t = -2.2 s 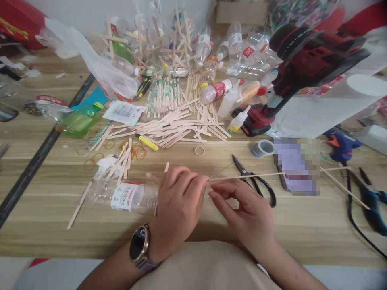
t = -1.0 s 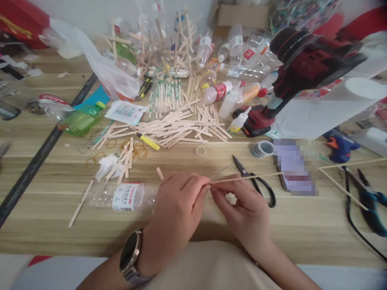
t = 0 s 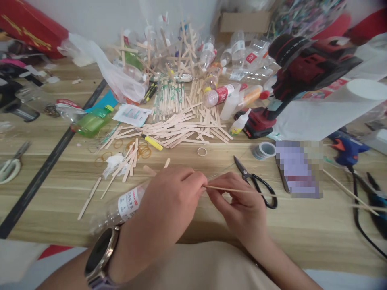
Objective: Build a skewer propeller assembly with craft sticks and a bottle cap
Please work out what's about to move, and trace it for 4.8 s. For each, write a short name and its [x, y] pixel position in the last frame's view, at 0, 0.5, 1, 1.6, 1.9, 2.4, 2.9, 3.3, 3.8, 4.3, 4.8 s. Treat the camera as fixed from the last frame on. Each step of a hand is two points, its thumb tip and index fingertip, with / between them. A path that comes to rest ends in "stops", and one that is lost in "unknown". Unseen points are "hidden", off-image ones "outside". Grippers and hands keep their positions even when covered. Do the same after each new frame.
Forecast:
wooden skewer with bottle cap and craft stick propeller: [225, 189] [224, 183] [219, 181] [217, 183] [215, 183] [219, 183] [219, 180] [217, 181] [216, 177] [222, 180] [218, 177]
left hand: [194, 184]/[201, 191] [193, 185]/[200, 191] [191, 187]/[198, 194] [191, 188]/[198, 194] [191, 189]/[194, 197] [197, 198]/[195, 206] [205, 197]/[204, 205] [201, 199]/[201, 205] [205, 191]/[204, 201] [207, 203]/[212, 202] [205, 202]/[206, 204]
right hand: [210, 187]/[202, 191] [210, 191]/[203, 195] [209, 188]/[205, 194] [208, 192]/[199, 195] [206, 190]/[201, 198] [209, 188]/[215, 206] [209, 186]/[213, 203] [208, 187]/[212, 203] [210, 195]/[206, 199] [215, 199]/[213, 210] [217, 186]/[214, 189]

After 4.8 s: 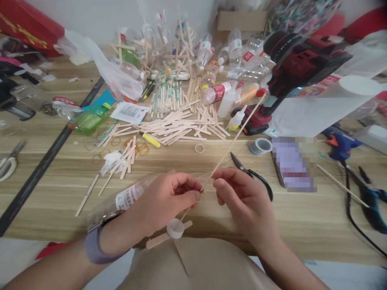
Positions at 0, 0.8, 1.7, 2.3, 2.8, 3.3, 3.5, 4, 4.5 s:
wooden skewer with bottle cap and craft stick propeller: [214, 171] [212, 174] [197, 163] [193, 156] [188, 153] [187, 154] [187, 153] [189, 153] [191, 152]
glue bottle with yellow label: [236, 120] [236, 120] [236, 120] [236, 119] [217, 156] [228, 164] [233, 167] [213, 165] [215, 174]
left hand: [202, 195]/[202, 197] [206, 197]/[204, 200] [208, 176]/[200, 183] [200, 165]/[197, 173] [194, 161]/[194, 172] [194, 164]/[193, 173] stops
right hand: [213, 179]/[211, 182] [205, 176]/[211, 187] [238, 150]/[237, 149] [230, 121]/[235, 117] [221, 165]/[221, 153] unknown

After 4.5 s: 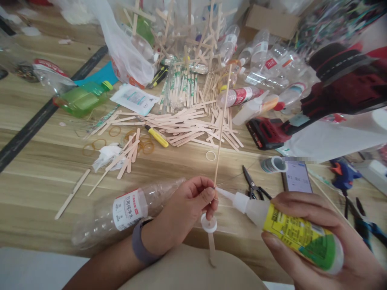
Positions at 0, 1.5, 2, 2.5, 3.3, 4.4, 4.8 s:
wooden skewer with bottle cap and craft stick propeller: [217, 167] [219, 170] [220, 171] [219, 172] [222, 174] [226, 172] [226, 172]
glue bottle with yellow label: [289, 229] hidden [270, 253] [282, 257] stops
left hand: [224, 188]/[214, 192] [223, 193]/[216, 194] [222, 192]/[215, 195] [223, 192]/[216, 196] [226, 194]/[218, 199] stops

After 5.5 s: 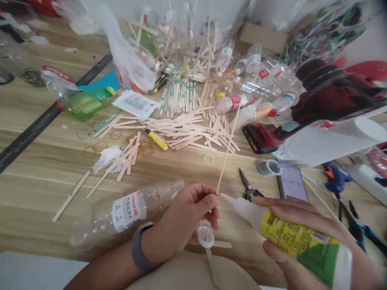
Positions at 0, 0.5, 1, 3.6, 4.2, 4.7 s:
glue bottle with yellow label: [290, 236] hidden hidden [285, 266] [290, 255] [286, 256]
left hand: [225, 195]/[217, 199] [227, 194]/[217, 198] [229, 196]/[219, 200] [228, 203]/[218, 200] stops

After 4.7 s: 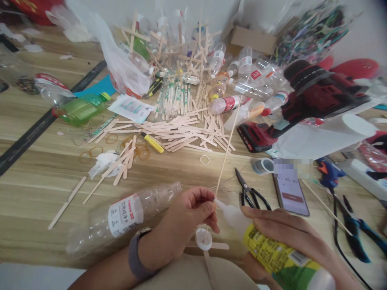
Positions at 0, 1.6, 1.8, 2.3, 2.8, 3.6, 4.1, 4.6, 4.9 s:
glue bottle with yellow label: [275, 251] [279, 251] [280, 253] [267, 263] [287, 257] [275, 259] [270, 261] [266, 264] [267, 262]
right hand: [253, 242]/[248, 223] [250, 248]/[256, 226] [257, 246]/[254, 226] [252, 259]/[241, 230] [255, 241]/[258, 218] [259, 252]/[250, 229] [249, 260]/[246, 232] [270, 262]/[246, 234] [248, 262]/[244, 236]

